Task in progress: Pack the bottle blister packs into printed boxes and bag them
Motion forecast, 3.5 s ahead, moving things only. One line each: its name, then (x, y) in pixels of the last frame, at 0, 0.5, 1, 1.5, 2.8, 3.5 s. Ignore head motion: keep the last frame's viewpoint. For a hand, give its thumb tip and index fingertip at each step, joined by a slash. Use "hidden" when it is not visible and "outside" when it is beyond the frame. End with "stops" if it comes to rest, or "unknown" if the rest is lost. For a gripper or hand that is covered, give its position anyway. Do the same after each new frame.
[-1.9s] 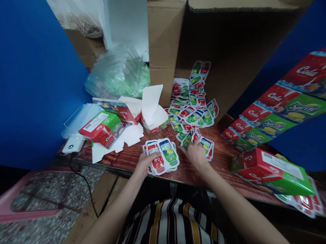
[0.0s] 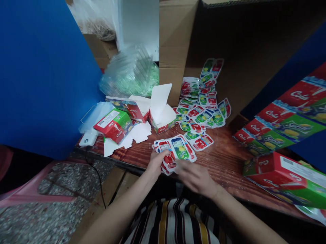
thick stack of bottle blister packs: (174, 152) (172, 151) (176, 162) (183, 151) (186, 148) (186, 144)
left hand: (171, 152)/(168, 147) (165, 148)/(169, 147) (169, 152)/(173, 153) (172, 138)/(175, 160) (181, 159)/(173, 138) (185, 144)/(180, 136)
right hand: (184, 175)/(175, 168) (180, 157)/(190, 133) (184, 168)/(180, 150) (187, 162)/(186, 151) (188, 161)/(197, 143) (191, 144)/(189, 140)

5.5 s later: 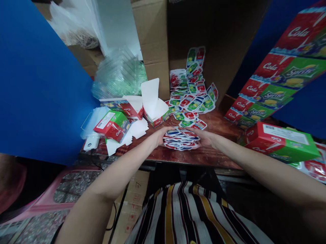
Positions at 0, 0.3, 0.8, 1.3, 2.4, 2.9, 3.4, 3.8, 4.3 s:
thick stack of bottle blister packs: (181, 139) (182, 139) (181, 134) (181, 136) (173, 135) (171, 140) (161, 144) (141, 142) (156, 131)
red and green printed box: (156, 112) (156, 112) (156, 112) (156, 112) (156, 112) (156, 112) (156, 112) (157, 111) (165, 104)
left hand: (176, 129)/(178, 134) (177, 129)/(178, 135) (178, 127)/(177, 127) (179, 148)/(170, 130) (171, 146)/(161, 128) (170, 151)/(163, 132) (160, 145)/(159, 141) (138, 144)/(139, 140) (151, 133)/(152, 125)
right hand: (185, 128)/(182, 135) (185, 128)/(182, 135) (186, 129)/(183, 130) (185, 146)/(184, 135) (177, 145)/(178, 130) (175, 149)/(175, 135) (169, 140)/(166, 135) (164, 121)/(161, 117) (178, 116)/(170, 120)

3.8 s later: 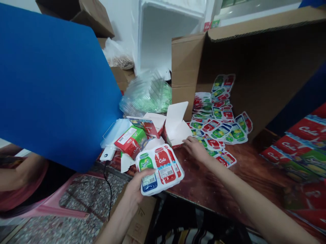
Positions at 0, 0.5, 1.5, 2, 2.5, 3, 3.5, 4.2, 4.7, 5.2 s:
thick stack of bottle blister packs: (159, 169) (180, 163) (183, 152) (182, 156) (181, 154) (183, 158) (185, 161) stops
red and green printed box: (178, 134) (192, 133) (186, 164) (186, 164) (186, 164) (186, 159) (187, 161) stops
left hand: (155, 172)/(156, 166) (176, 167)/(175, 154) unknown
right hand: (184, 146)/(181, 141) (208, 151)/(196, 152) (187, 153)/(194, 140) (183, 158)/(193, 138) (186, 154)/(184, 147) (177, 169)/(172, 158) (178, 173)/(171, 161) (200, 167)/(204, 153) (200, 168)/(198, 152) (198, 164)/(193, 156)

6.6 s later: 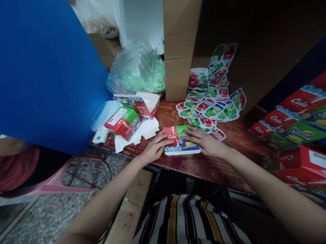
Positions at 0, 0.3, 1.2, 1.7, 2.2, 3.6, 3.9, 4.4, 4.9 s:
red and green printed box: (181, 140) (179, 142) (179, 141) (178, 142) (178, 141) (174, 121) (167, 108) (161, 104) (161, 104)
red and green printed box: (146, 106) (146, 106) (146, 106) (146, 106) (146, 106) (163, 78) (244, 61) (189, 139) (158, 126)
left hand: (163, 146)/(173, 143) (164, 151)/(172, 147) (169, 155)/(175, 147) (173, 157)/(175, 149) (174, 156)/(175, 150) (175, 133)/(174, 127) (171, 117)/(169, 112) (168, 122)/(165, 114) (148, 112)/(143, 111)
right hand: (191, 148)/(182, 138) (190, 165)/(182, 140) (191, 156)/(183, 143) (196, 156)/(186, 149) (189, 141)/(188, 135) (173, 94)/(174, 93) (225, 99)/(226, 98) (185, 149)/(184, 151) (198, 116)/(195, 112)

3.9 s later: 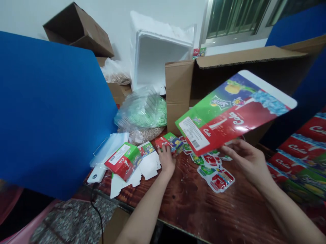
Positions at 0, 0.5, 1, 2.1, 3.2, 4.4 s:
red and green printed box: (169, 144) (162, 139) stops
red and green printed box: (232, 119) (194, 184) (159, 167) (154, 159) stops
loose bunch of bottle blister packs: hidden hidden hidden (195, 126) (199, 184) (201, 187)
left hand: (173, 154)/(171, 149) (170, 165)/(167, 155) (150, 153)/(145, 150) (175, 183)/(181, 181) (215, 217)/(212, 199) (194, 198)/(194, 184)
right hand: (223, 149)/(224, 146) (190, 200)/(189, 201) (200, 157)/(197, 151) (201, 131)/(194, 127) (213, 195)/(212, 179) (214, 200)/(212, 190)

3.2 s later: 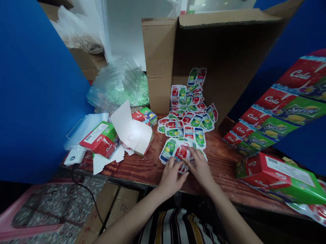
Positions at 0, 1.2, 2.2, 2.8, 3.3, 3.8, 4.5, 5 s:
loose bunch of bottle blister packs: (177, 152) (178, 154) (177, 153) (168, 150) (166, 149) (164, 149) (172, 154) (169, 152)
red and green bottle blister pack: hidden hidden hidden (183, 151) (180, 151) (181, 150) (175, 152) (173, 151)
left hand: (186, 173)/(186, 161) (172, 162)/(172, 152) (175, 165)/(171, 153) (168, 158)/(167, 151) (165, 158)/(165, 151) (164, 157)/(165, 150) (171, 167)/(168, 153) (164, 161)/(163, 151)
right hand: (187, 158)/(188, 147) (187, 161)/(187, 155) (182, 163)/(181, 155) (188, 155)/(195, 149) (193, 148)/(195, 145) (197, 145)/(196, 141) (183, 142)/(183, 141) (185, 137)/(183, 137)

